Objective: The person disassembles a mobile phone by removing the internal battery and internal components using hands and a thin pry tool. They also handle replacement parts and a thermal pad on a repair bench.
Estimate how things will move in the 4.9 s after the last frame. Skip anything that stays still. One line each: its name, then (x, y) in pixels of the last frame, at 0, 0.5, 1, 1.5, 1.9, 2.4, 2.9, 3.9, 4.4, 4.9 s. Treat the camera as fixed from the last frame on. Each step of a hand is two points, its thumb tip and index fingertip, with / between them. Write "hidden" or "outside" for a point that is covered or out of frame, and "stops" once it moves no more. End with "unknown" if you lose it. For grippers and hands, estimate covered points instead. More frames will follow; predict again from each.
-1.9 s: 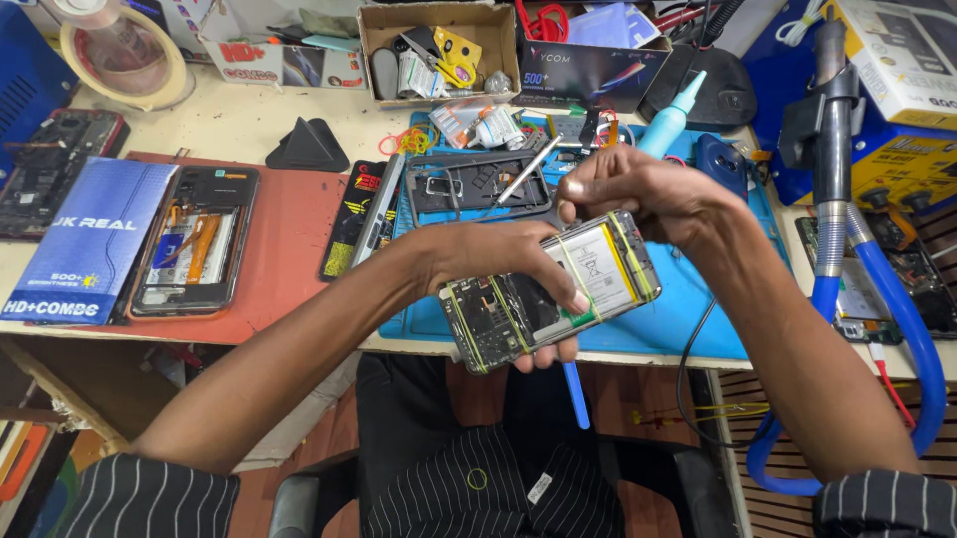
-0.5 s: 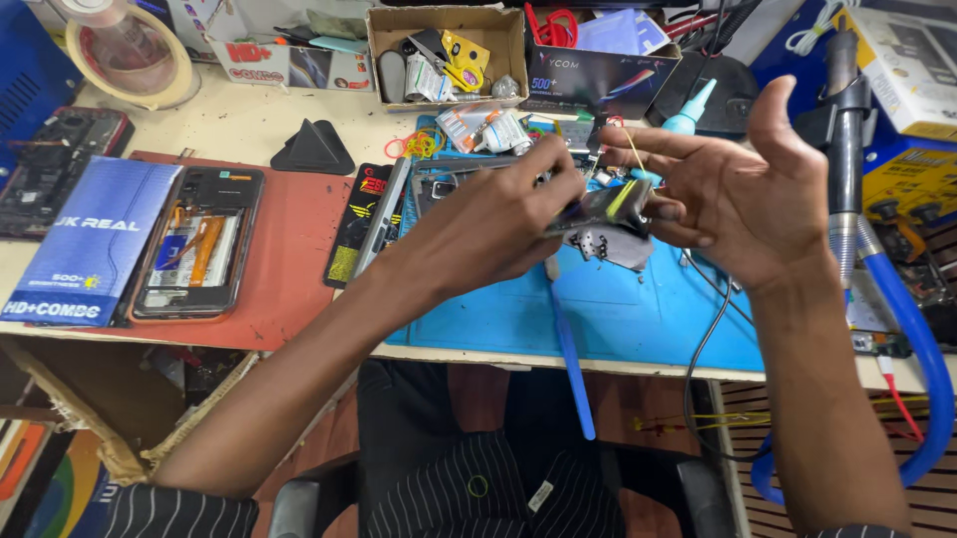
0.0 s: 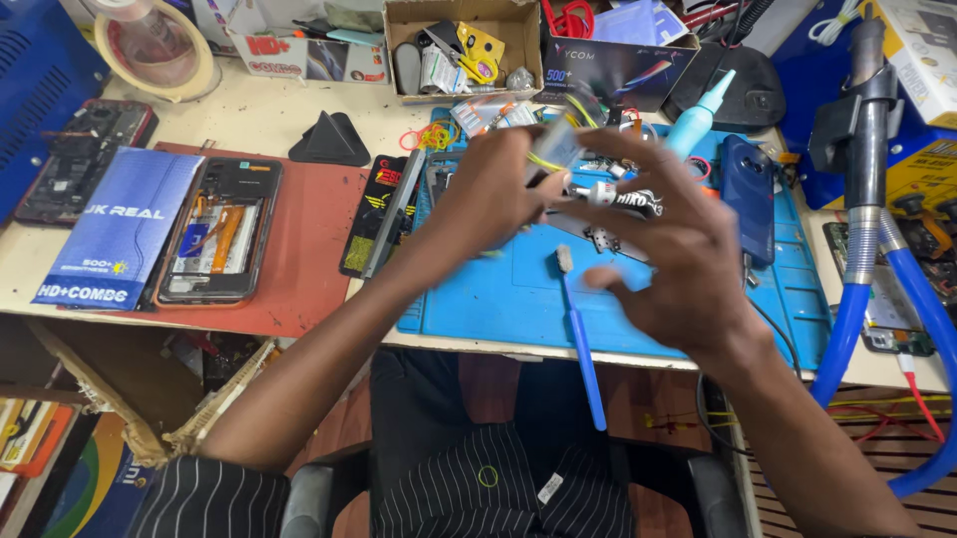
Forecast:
opened smartphone with exposed battery: (547, 155) (530, 183) (529, 192) (530, 198) (535, 201) (554, 207) (557, 210) (569, 210) (561, 211) (580, 186)
yellow rubber band: (556, 155) (521, 216) (520, 233) (520, 239) (523, 234) (542, 241) (545, 244) (574, 196) hidden hidden
left hand: (573, 170)/(544, 125) (562, 151)/(572, 159) (561, 182)/(569, 173) (558, 183)/(572, 180) (548, 154)/(583, 183) (523, 165)/(594, 180) (523, 167)/(596, 181) (523, 128)/(598, 141) (535, 146)/(541, 120) (570, 203)/(567, 163)
right hand: (558, 285)/(557, 202) (583, 179)/(588, 164) (583, 190)/(584, 181) (582, 195)/(584, 187) (586, 191)/(591, 189) (599, 175)/(618, 184) (599, 176)/(619, 186) (595, 199)/(594, 173) (600, 247)/(586, 235) (607, 205)/(612, 175)

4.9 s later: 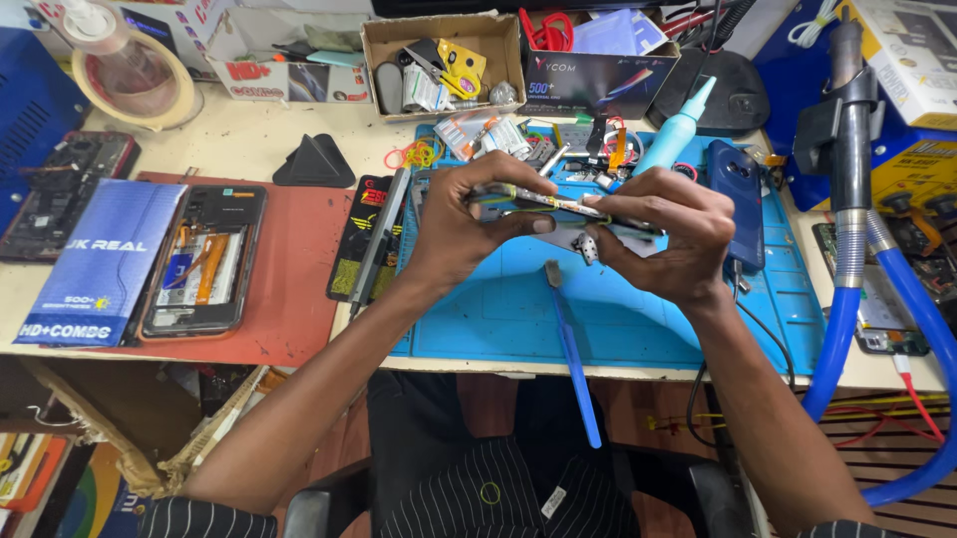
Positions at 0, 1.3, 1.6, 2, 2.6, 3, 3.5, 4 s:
opened smartphone with exposed battery: (561, 209) (560, 232) stops
left hand: (552, 226)/(547, 188) (558, 237)/(526, 202) stops
right hand: (589, 226)/(592, 198) (578, 217)/(576, 213) stops

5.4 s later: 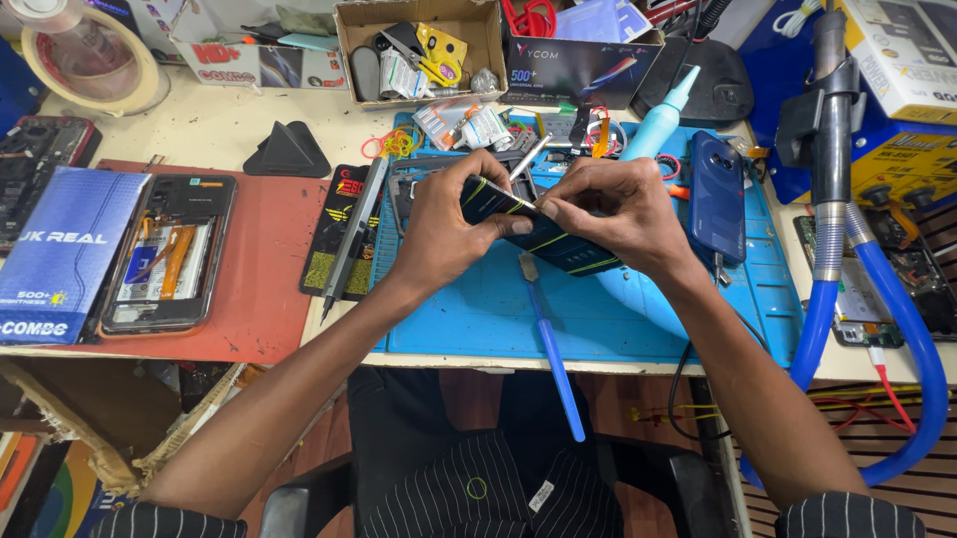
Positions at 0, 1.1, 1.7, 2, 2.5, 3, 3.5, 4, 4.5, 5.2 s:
opened smartphone with exposed battery: (538, 226) (538, 227) (542, 210) (544, 218) (549, 195) (523, 261) (555, 327) (574, 315) (433, 149) (429, 194)
small silver screwdriver: (528, 158) (528, 158) (528, 158) (528, 158) (528, 158) (528, 158) (528, 158) (551, 189) (554, 207) (558, 230)
left hand: (534, 227)/(504, 196) (534, 227)/(504, 195) (467, 148)/(479, 149) (460, 146)/(482, 155) (527, 207)/(553, 172) (519, 225)/(597, 251) (583, 332)/(593, 362) (610, 317)/(626, 349) (462, 116)/(483, 119) (444, 173)/(437, 152)
right hand: (552, 211)/(548, 205) (554, 211)/(550, 205) (566, 208)/(560, 178) (572, 212)/(559, 192) (553, 213)/(564, 182) (580, 168)/(574, 154) (577, 187)/(529, 136) (588, 178)/(553, 162) (526, 210)/(504, 198) (506, 206)/(480, 200)

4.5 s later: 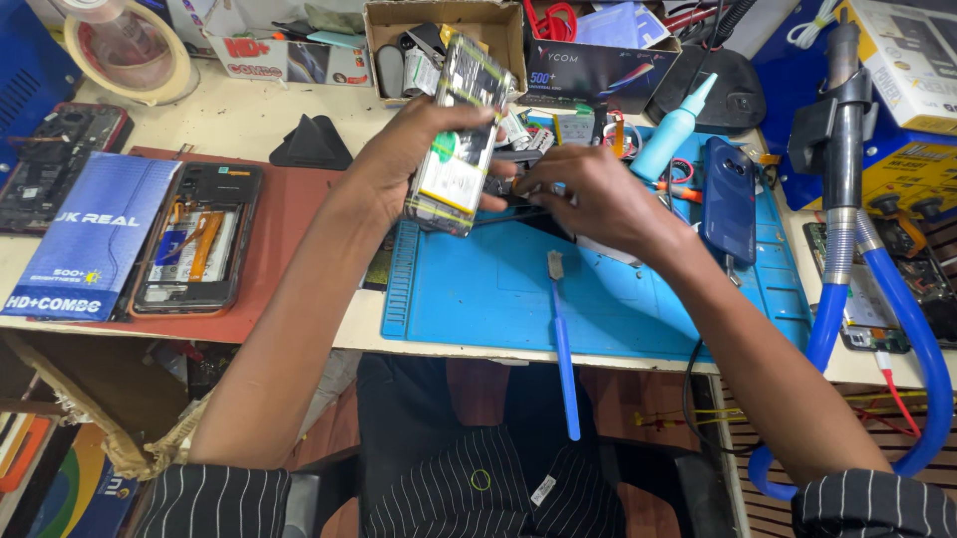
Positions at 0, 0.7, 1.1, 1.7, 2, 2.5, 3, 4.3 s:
opened smartphone with exposed battery: (458, 138) (450, 182) (466, 209) (505, 261) (535, 237) (531, 237) (528, 238) (528, 271)
small silver screwdriver: (574, 200) (576, 221) (576, 221) (584, 179) (589, 156) (593, 134) (588, 138) (580, 150)
left hand: (488, 105)/(507, 110) (468, 161)/(459, 142) (489, 200)/(505, 190) (534, 253)/(561, 245) (541, 191)/(577, 207) (541, 183)/(554, 181) (531, 176)/(554, 177) (551, 241)/(570, 222)
right hand: (544, 202)/(523, 189) (523, 199)/(498, 192) (523, 208)/(500, 164) (540, 170)/(532, 156) (595, 141)/(602, 142) (562, 203)/(564, 186) (557, 206)/(554, 188) (610, 145)/(610, 125)

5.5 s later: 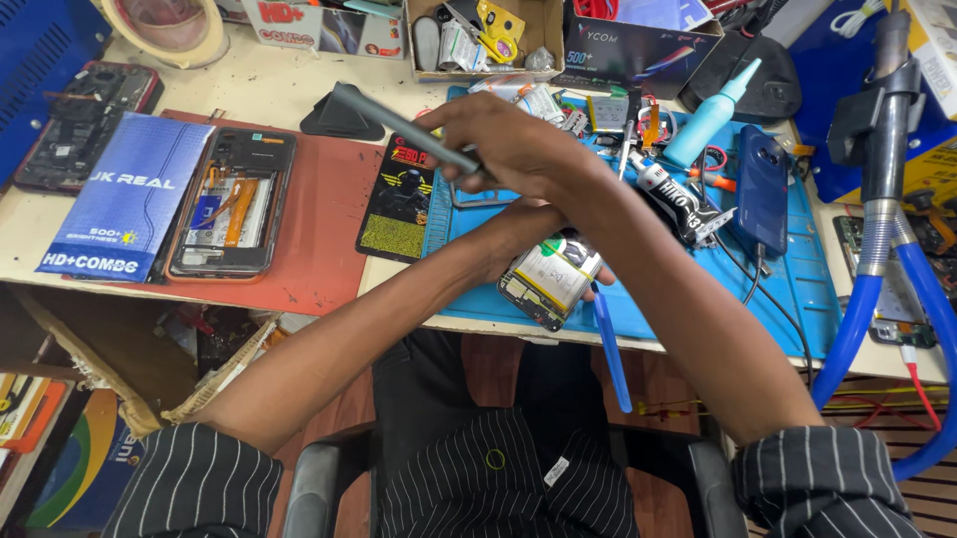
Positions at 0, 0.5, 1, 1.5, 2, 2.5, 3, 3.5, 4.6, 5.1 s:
opened smartphone with exposed battery: (556, 269) (564, 260) (564, 267) (564, 229) (567, 229) (567, 229) (568, 228) (569, 229) (574, 227) (576, 227)
gray electric screwdriver: (407, 130) (485, 87) (554, 96) (724, 109) (742, 106) (743, 112) (737, 114) (737, 115) (756, 114) (760, 110)
left hand: (588, 212)/(602, 231) (593, 218)/(605, 210) (604, 202)/(604, 208) (586, 205)/(591, 166) (588, 201)/(591, 167) (587, 203)/(590, 168) (593, 206)/(590, 169) (594, 208)/(593, 167) (601, 205)/(603, 165) (602, 205)/(606, 164)
right hand: (441, 135)/(415, 137) (526, 99)/(486, 128) (582, 122)/(556, 130) (664, 139)/(669, 120) (666, 143)/(677, 119) (657, 152)/(671, 128) (638, 160)/(663, 141) stops

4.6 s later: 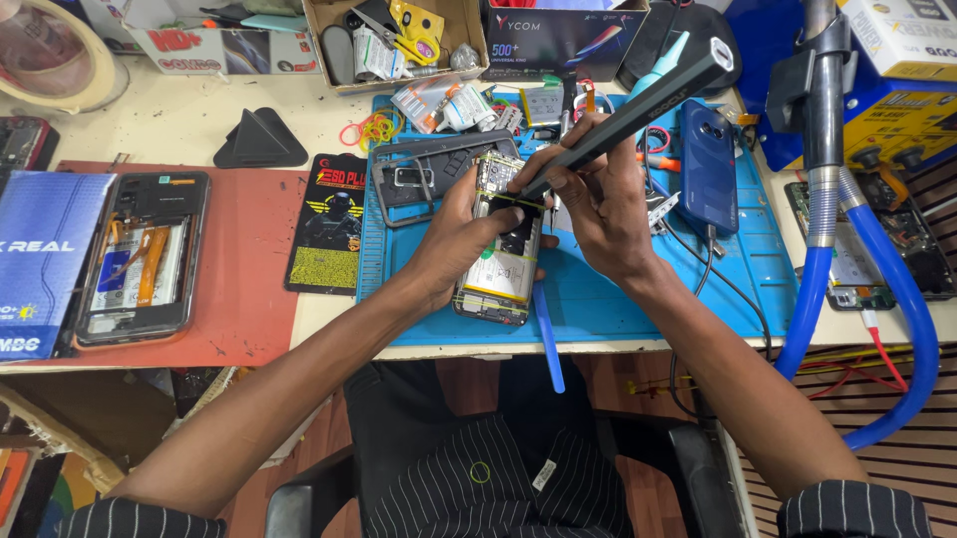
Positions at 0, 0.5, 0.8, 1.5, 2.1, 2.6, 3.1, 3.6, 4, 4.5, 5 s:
opened smartphone with exposed battery: (501, 239) (502, 240) (507, 236) (510, 244) (525, 282) (524, 281) (520, 275) (509, 273) (512, 277) stops
gray electric screwdriver: (625, 123) (622, 122) (622, 119) (661, 66) (452, 137) (439, 159) (455, 138) (469, 133) (480, 145) (461, 164) (465, 163)
black phone midframe: (437, 176) (437, 176) (437, 176) (437, 176) (437, 176) (445, 184) (452, 174) (460, 180) stops
left hand: (523, 214)/(521, 172) (523, 215)/(524, 170) (526, 223)/(534, 172) (536, 224)/(543, 196) (546, 276)/(586, 251) (547, 275)/(577, 247) (537, 266)/(565, 235) (538, 260)/(560, 234) (542, 269)/(565, 243) stops
right hand: (552, 164)/(569, 149) (553, 170)/(567, 143) (563, 165)/(570, 136) (616, 104)/(618, 94) (479, 167)/(473, 146) (470, 177)/(468, 148) (483, 166)/(489, 146) (488, 167)/(500, 149) (502, 178)/(493, 157) (492, 192)/(502, 156) (493, 195)/(500, 157)

